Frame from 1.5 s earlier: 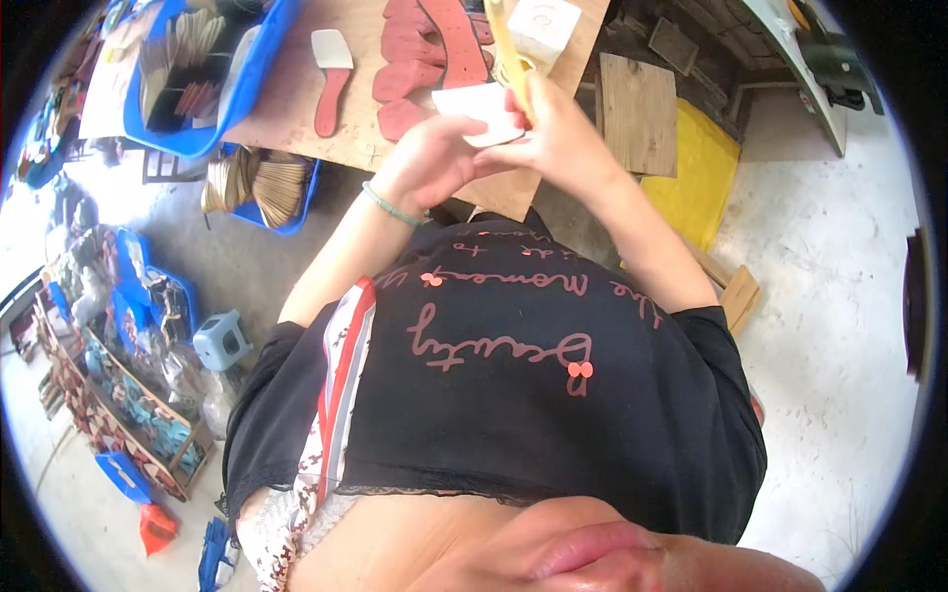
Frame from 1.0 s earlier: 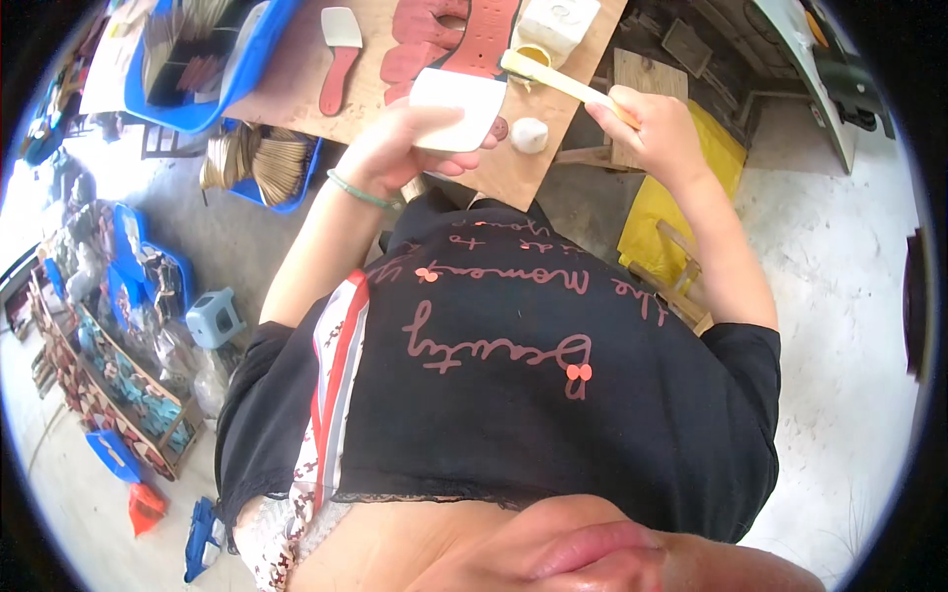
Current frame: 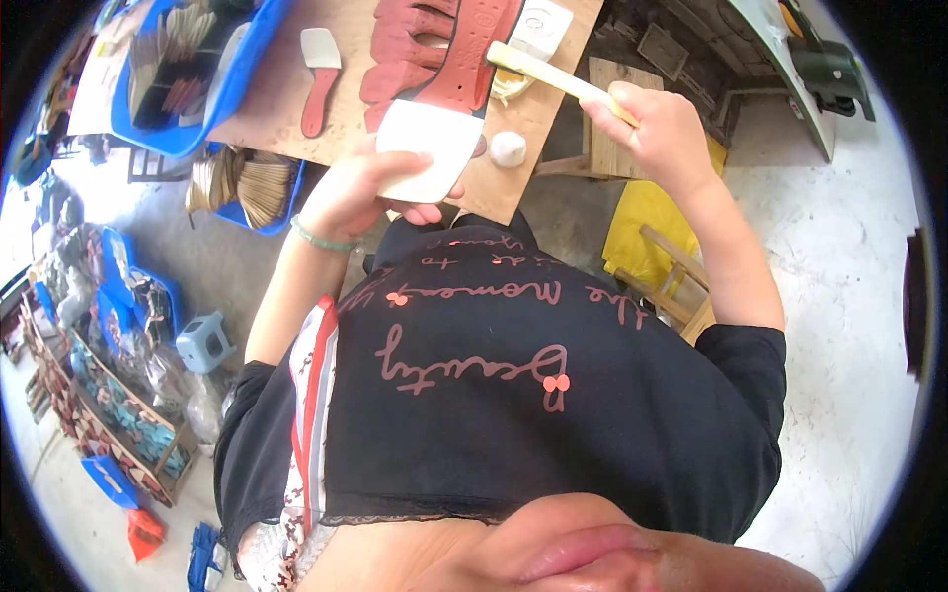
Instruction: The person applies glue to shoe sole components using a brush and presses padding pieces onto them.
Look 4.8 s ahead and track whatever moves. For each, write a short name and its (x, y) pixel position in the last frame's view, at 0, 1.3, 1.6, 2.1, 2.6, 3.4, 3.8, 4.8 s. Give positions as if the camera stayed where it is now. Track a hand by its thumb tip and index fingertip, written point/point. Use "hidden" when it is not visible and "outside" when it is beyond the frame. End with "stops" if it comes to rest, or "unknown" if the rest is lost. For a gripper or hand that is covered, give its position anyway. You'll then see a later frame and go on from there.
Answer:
yellow-handled glue brush: (560, 80) (526, 93) (483, 101) (535, 68) (530, 74) (493, 92) (658, 34) (646, 53)
red insole with white toe pad: (456, 86) (483, 105) (492, 80) (492, 84) (493, 88) (506, 73) (490, 95) (487, 88)
left hand: (423, 153)/(448, 157) (440, 171)/(455, 165) (451, 158)/(470, 161) unknown
right hand: (593, 101)/(624, 108) (566, 114)/(602, 107) (517, 133)/(550, 132) (568, 101)/(598, 102) (559, 111)/(591, 113) (528, 123)/(560, 126) (628, 28)/(658, 54) (656, 87)/(681, 105)

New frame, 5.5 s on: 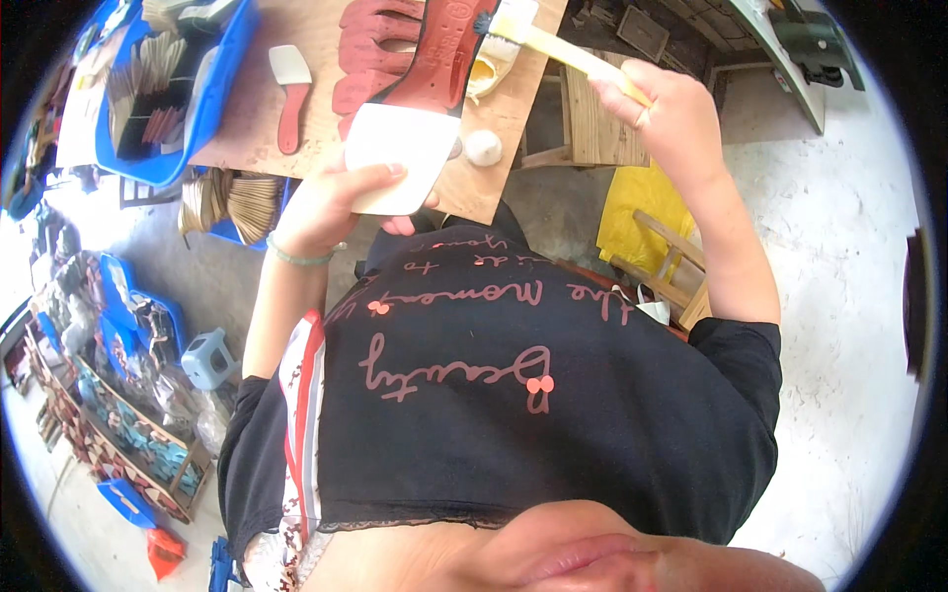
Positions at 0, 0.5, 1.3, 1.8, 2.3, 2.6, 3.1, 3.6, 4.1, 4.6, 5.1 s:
yellow-handled glue brush: (570, 55) (555, 55) (465, 73) (372, 98) (343, 75) (428, 60) (469, 113) (481, 123) (469, 113) (487, 106) (502, 87)
red insole with white toe pad: (430, 84) (428, 83) (335, 72) (249, 89) (241, 103) (270, 119) (285, 163) (286, 148) (282, 142) (295, 143) (295, 143)
red insole with white toe pad: (293, 96) (293, 96) (293, 96) (293, 96) (293, 96) (293, 96) (293, 96) (293, 96) (293, 96) (310, 77) (262, 76)
left hand: (400, 162)/(422, 153) (403, 159)/(425, 150) (325, 145)/(355, 132) (250, 151)/(281, 133) (236, 163)/(264, 153) (263, 170)/(271, 166) (257, 182)/(260, 161) (257, 173)/(256, 147) (277, 168)/(262, 125) (303, 32)/(315, 20) (245, 93)/(244, 83)
right hand: (597, 84)/(635, 95) (585, 90)/(613, 96) (492, 115)/(531, 115) (395, 121)/(433, 118) (351, 120)/(392, 111) (428, 106)/(474, 137) (466, 152)/(478, 188) (475, 169)/(483, 183) (464, 161)/(474, 179) (485, 142)/(499, 175) (504, 92)/(530, 120)

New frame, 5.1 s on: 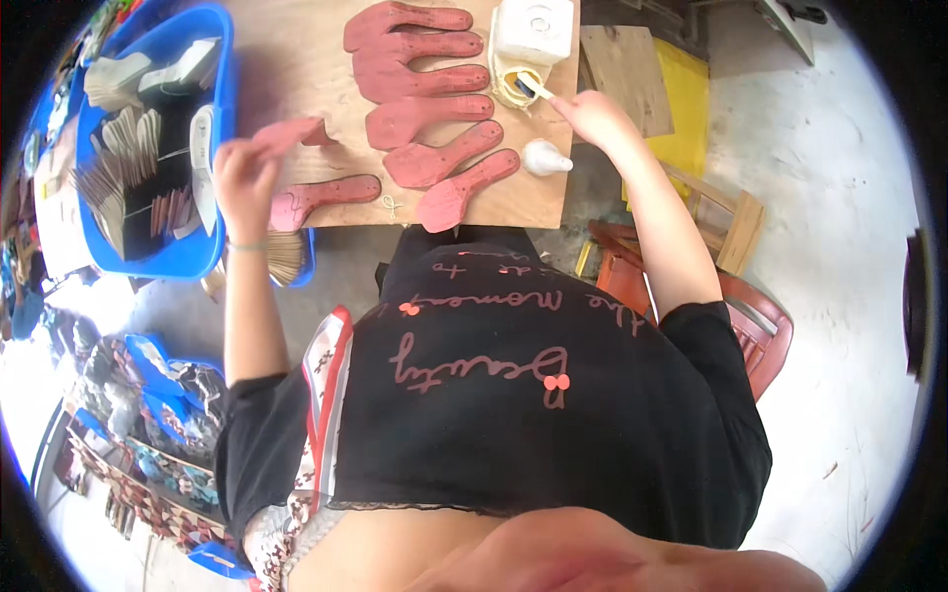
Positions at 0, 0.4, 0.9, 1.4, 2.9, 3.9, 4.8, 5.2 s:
yellow-handled glue brush: (545, 93) (540, 92) (545, 101) (543, 84) (472, 110) (499, 67) (527, 74) (465, 127)
red insole with white toe pad: (284, 136) (315, 200) (325, 190) (320, 184) (343, 217) (335, 232) (367, 265) (364, 276)
left hand: (268, 159)/(262, 149) (299, 227)/(272, 211) (304, 195)/(316, 179) (313, 184)/(316, 164) (325, 248)/(328, 170) (311, 306)/(301, 220) (345, 327)/(338, 282) (348, 326)/(346, 287)
right hand: (551, 100)/(577, 123) (546, 97)/(570, 111) (553, 106)/(575, 119) (558, 103)/(580, 116) (511, 160)/(544, 177) (541, 123)/(581, 150) (588, 131)/(650, 160) (519, 176)/(564, 160)

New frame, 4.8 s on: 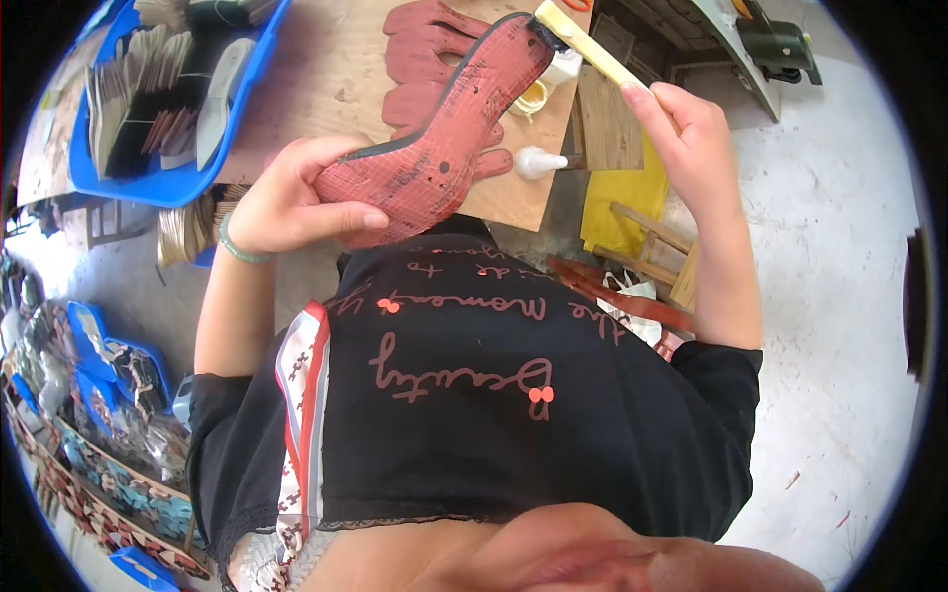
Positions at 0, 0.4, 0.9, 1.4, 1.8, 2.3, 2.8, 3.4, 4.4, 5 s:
yellow-handled glue brush: (590, 50) (543, 69) (460, 99) (422, 101) (426, 84) (504, 84) (591, 91) (457, 86) (533, 43) (564, 47)
red insole with white toe pad: (444, 141) (448, 139) (391, 115) (376, 110) (387, 103) (418, 76) (457, 51) (399, 81) (452, 112) (434, 54)
left hand: (380, 220)/(385, 173) (388, 214)/(400, 172) (390, 151)/(364, 142) (391, 124)/(371, 128) (394, 123)/(368, 117) (423, 97)/(413, 77) (440, 104)/(445, 78) (414, 99)/(411, 86) (397, 174)/(409, 151) (402, 89)/(409, 69)
right hand: (628, 91)/(661, 127) (584, 103)/(603, 115) (498, 137)/(524, 157) (455, 142)/(476, 167) (454, 121)/(473, 145) (445, 143)/(475, 148) (467, 127)/(519, 127) (498, 138)/(533, 168) (567, 89)/(614, 116) (504, 103)/(536, 94)

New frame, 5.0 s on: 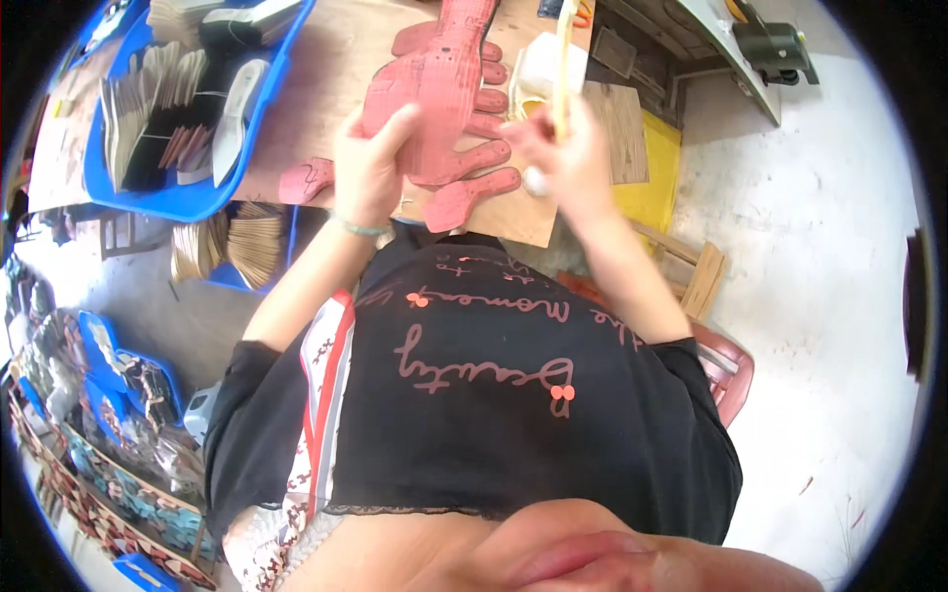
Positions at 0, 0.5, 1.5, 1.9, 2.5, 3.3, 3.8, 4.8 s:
yellow-handled glue brush: (563, 67) (528, 61) (550, 124) (552, 125) (554, 130) (580, 134) (612, 85) (639, 61)
red insole with white toe pad: (441, 77) (459, 79) (399, 102) (369, 131) (420, 120) (497, 94) (506, 94) (505, 109)
left hand: (413, 111)/(418, 92) (457, 101)/(501, 118) (418, 136)/(423, 132) (387, 167)/(386, 161) (430, 154)/(431, 153) (500, 131)/(497, 129) (508, 138)/(505, 135) (493, 163)/(487, 153)
right hand: (509, 123)/(539, 113) (475, 118)/(503, 104) (557, 134)/(577, 151) (558, 131)/(572, 143) (565, 141)/(577, 152) (603, 151)/(623, 160) (617, 108)/(640, 120) (650, 85)/(675, 104)

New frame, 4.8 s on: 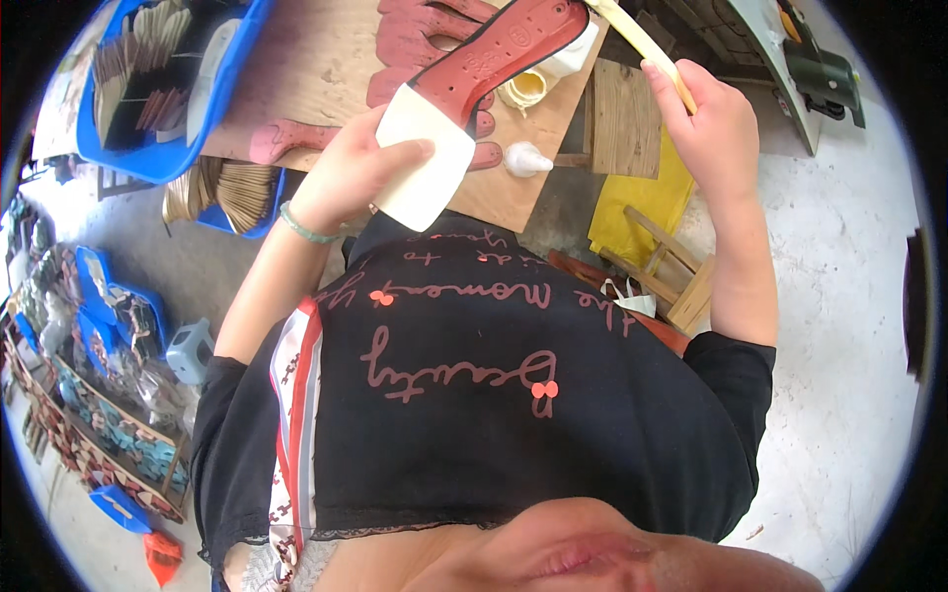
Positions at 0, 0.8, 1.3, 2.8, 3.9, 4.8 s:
yellow-handled glue brush: (640, 38) (465, 102) (595, 42) (347, 109) (515, 98) (589, 151)
red insole with white toe pad: (456, 83) (477, 76) (430, 78) (371, 75) (304, 67) hidden
left hand: (429, 146)/(433, 132) (437, 154)/(456, 134) (413, 140)/(423, 123) (343, 140)/(359, 123) (292, 93)/(290, 87) outside
right hand: (648, 70)/(682, 101) (505, 142)/(530, 145) (607, 103)/(620, 132) (357, 136)/(394, 148) (523, 135)/(513, 159) (593, 177)/(589, 202)

